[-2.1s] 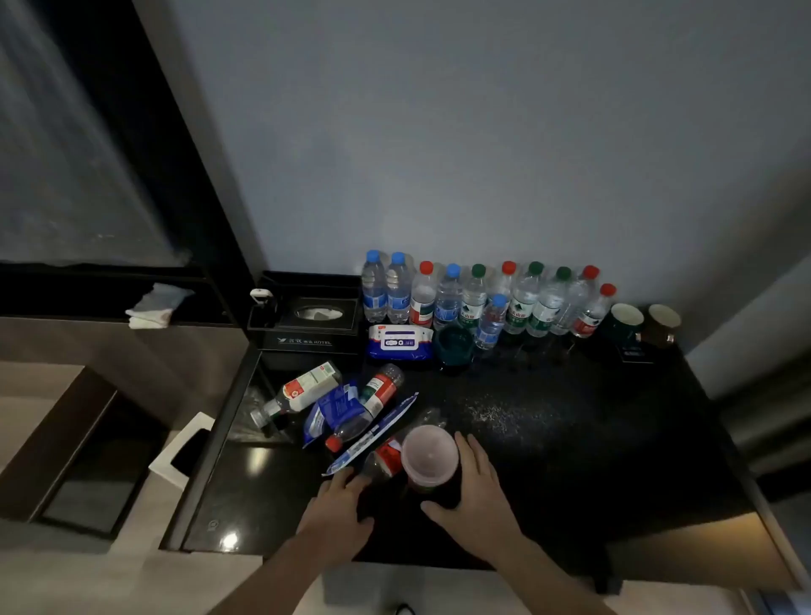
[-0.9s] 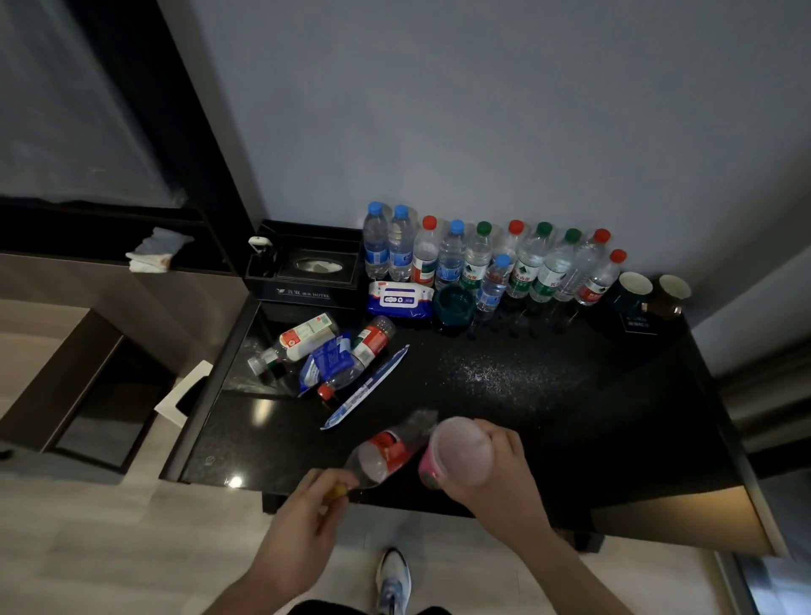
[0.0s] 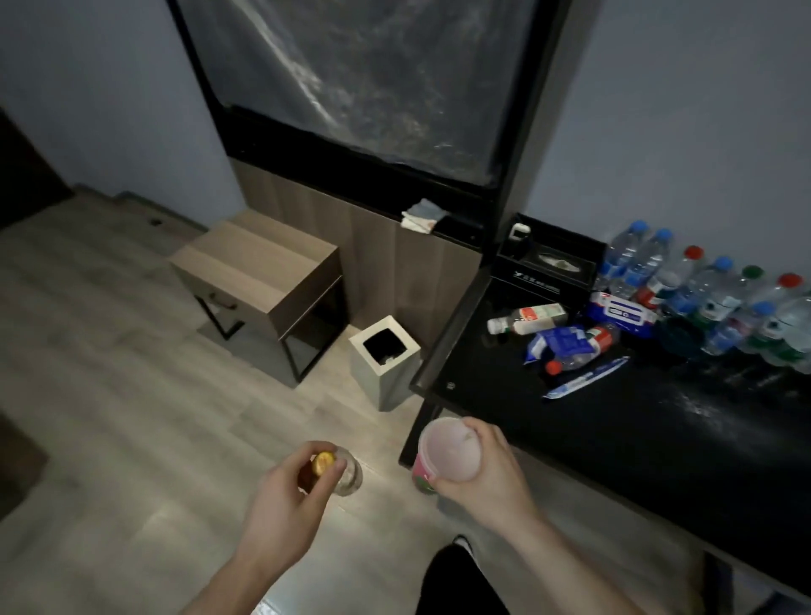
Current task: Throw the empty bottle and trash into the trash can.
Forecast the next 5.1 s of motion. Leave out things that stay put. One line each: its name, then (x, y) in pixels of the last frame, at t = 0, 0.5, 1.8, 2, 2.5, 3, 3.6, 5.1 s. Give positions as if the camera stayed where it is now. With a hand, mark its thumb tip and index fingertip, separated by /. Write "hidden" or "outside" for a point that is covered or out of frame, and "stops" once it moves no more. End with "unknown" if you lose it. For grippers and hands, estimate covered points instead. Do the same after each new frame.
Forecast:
pink plastic drink cup: (446, 453) (353, 388) (351, 306) (372, 314) (391, 340) (389, 360) stops
empty bottle with yellow cap and red label: (338, 470) (245, 379) (299, 257) (320, 261) (349, 290) (356, 298) (366, 299) (372, 313)
left hand: (343, 466)/(341, 462) (253, 386)/(252, 377) (297, 261)/(296, 259) (314, 267)/(312, 263) (339, 297)/(339, 293) (344, 306)/(347, 301) (362, 301)/(363, 299) (339, 317)/(356, 313)
right hand: (427, 483)/(456, 420) (327, 401)/(356, 358) (325, 281)/(358, 284) (350, 290)/(381, 295) (375, 325)/(401, 325) (375, 348)/(395, 342) (377, 362)/(396, 352) (363, 345)/(385, 339)

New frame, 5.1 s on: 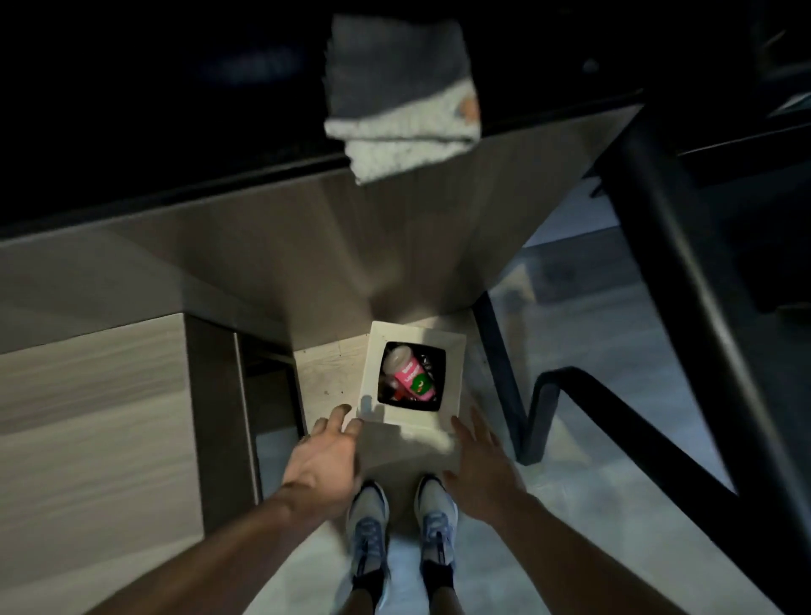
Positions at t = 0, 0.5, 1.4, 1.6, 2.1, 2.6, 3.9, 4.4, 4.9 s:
long thin blue and white wrapper: outside outside outside outside outside outside outside outside (711, 600)
left hand: (355, 469)/(364, 416) outside/(392, 606) outside outside outside outside unknown
right hand: (442, 466)/(453, 409) outside outside outside outside outside outside outside outside

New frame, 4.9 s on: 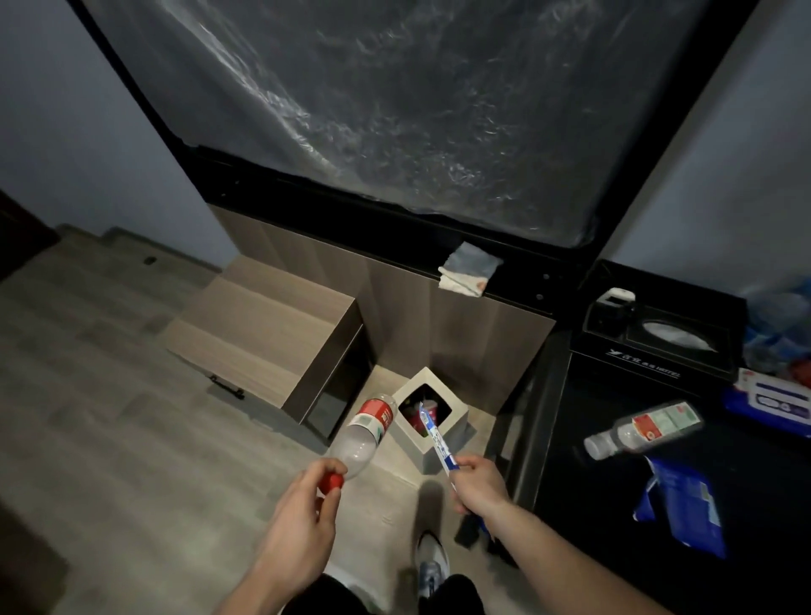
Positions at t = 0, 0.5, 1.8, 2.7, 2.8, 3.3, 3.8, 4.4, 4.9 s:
empty water bottle with red cap: (361, 437) (384, 384) (418, 396) (428, 419) stops
long thin blue and white wrapper: (442, 450) (439, 416) (436, 407) hidden hidden hidden hidden hidden hidden
left hand: (338, 486)/(347, 478) (353, 400)/(362, 393) (400, 399)/(409, 392) (395, 409)/(405, 401) (389, 410)/(399, 400) (375, 398)/(400, 376) (478, 456)/(502, 425) (587, 522)/(605, 478) (612, 500)/(622, 463)
right hand: (459, 478)/(449, 466) (436, 444)/(434, 440) (430, 440)/(439, 431) (428, 445)/(446, 435) (423, 440)/(441, 432) (436, 467)/(469, 455) (568, 578)/(612, 555) outside/(738, 593) (736, 598)/(762, 558)

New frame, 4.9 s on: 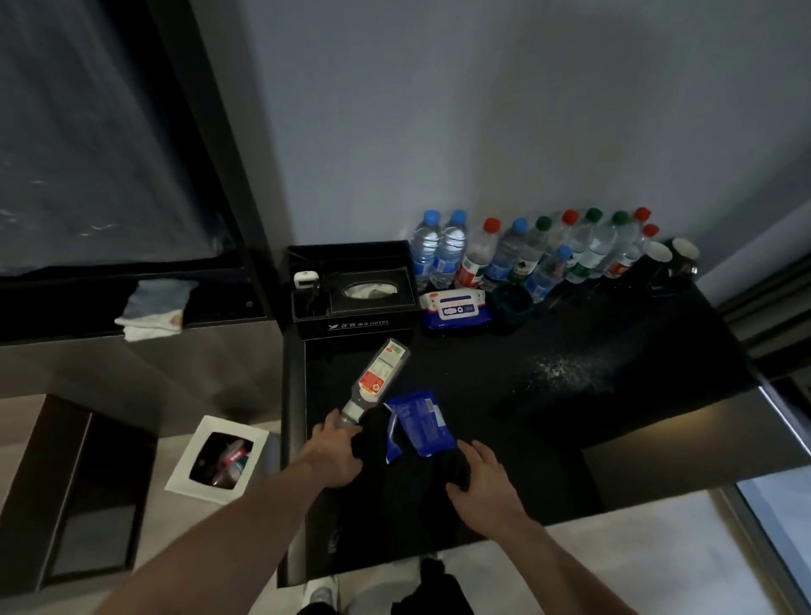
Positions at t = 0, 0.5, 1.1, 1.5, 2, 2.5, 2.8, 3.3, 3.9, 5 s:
torn blue plastic packet: (419, 424) (418, 423) (413, 424) (327, 482) (248, 535) (205, 502) (205, 487) (207, 494) (239, 460) (239, 460)
empty bottle with white cap and white-orange label: (376, 378) (369, 395) (331, 449) (159, 606) outside outside (33, 480) (100, 454) (146, 459) (222, 450)
left hand: (358, 464)/(363, 423) (366, 454)/(377, 428) (308, 503)/(325, 467) outside outside outside outside (63, 483)/(73, 460) (115, 484)/(125, 469) (201, 476)/(221, 459)
right hand: (450, 483)/(462, 438) (445, 440)/(452, 406) (441, 436)/(443, 425) (349, 517)/(352, 496) (251, 586)/(253, 561) (207, 525)/(200, 514) (195, 499)/(192, 482) (197, 500)/(193, 489) (213, 478)/(225, 467) (235, 507)/(252, 487)

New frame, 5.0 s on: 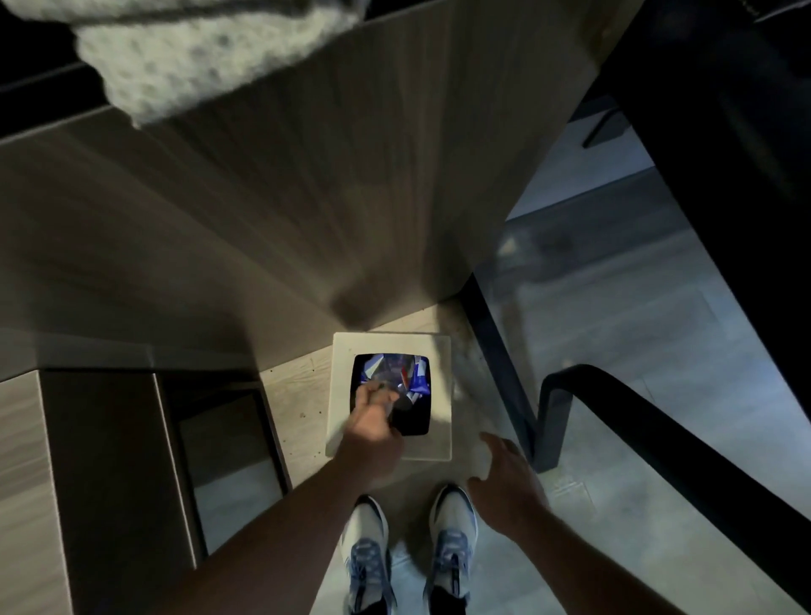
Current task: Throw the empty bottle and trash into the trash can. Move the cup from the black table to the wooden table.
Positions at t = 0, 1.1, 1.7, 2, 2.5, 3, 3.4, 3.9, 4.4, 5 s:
empty bottle with white cap and white-orange label: (387, 380) (384, 398) (384, 398) (384, 398) (384, 398) hidden hidden hidden hidden hidden

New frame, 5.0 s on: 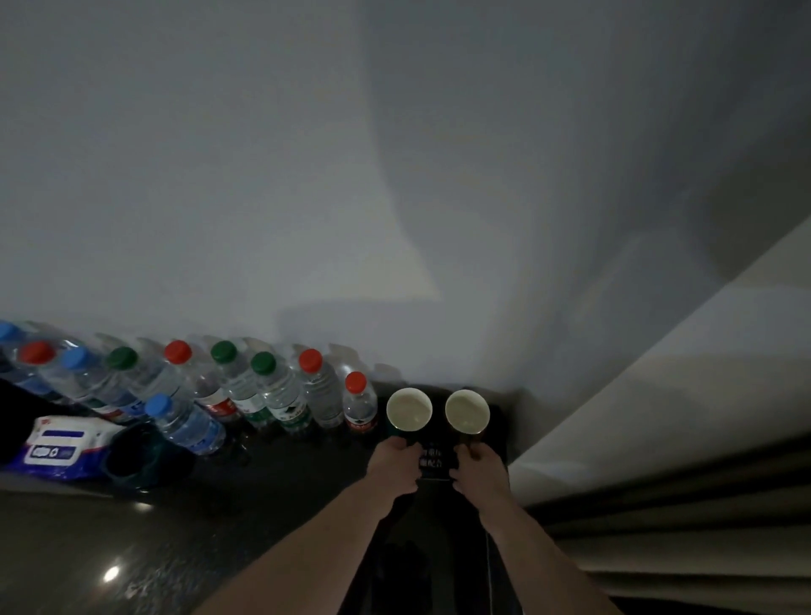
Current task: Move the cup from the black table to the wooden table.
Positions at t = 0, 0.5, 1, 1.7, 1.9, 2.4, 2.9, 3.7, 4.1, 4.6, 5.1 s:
dark green mug: (409, 416) (395, 457) outside hidden hidden hidden hidden hidden outside outside outside
brown mug: (466, 417) (466, 455) outside outside outside hidden hidden outside outside outside outside
left hand: (418, 450)/(424, 462) (380, 499)/(393, 504) outside unknown
right hand: (459, 448)/(455, 458) (474, 495)/(461, 509) outside unknown

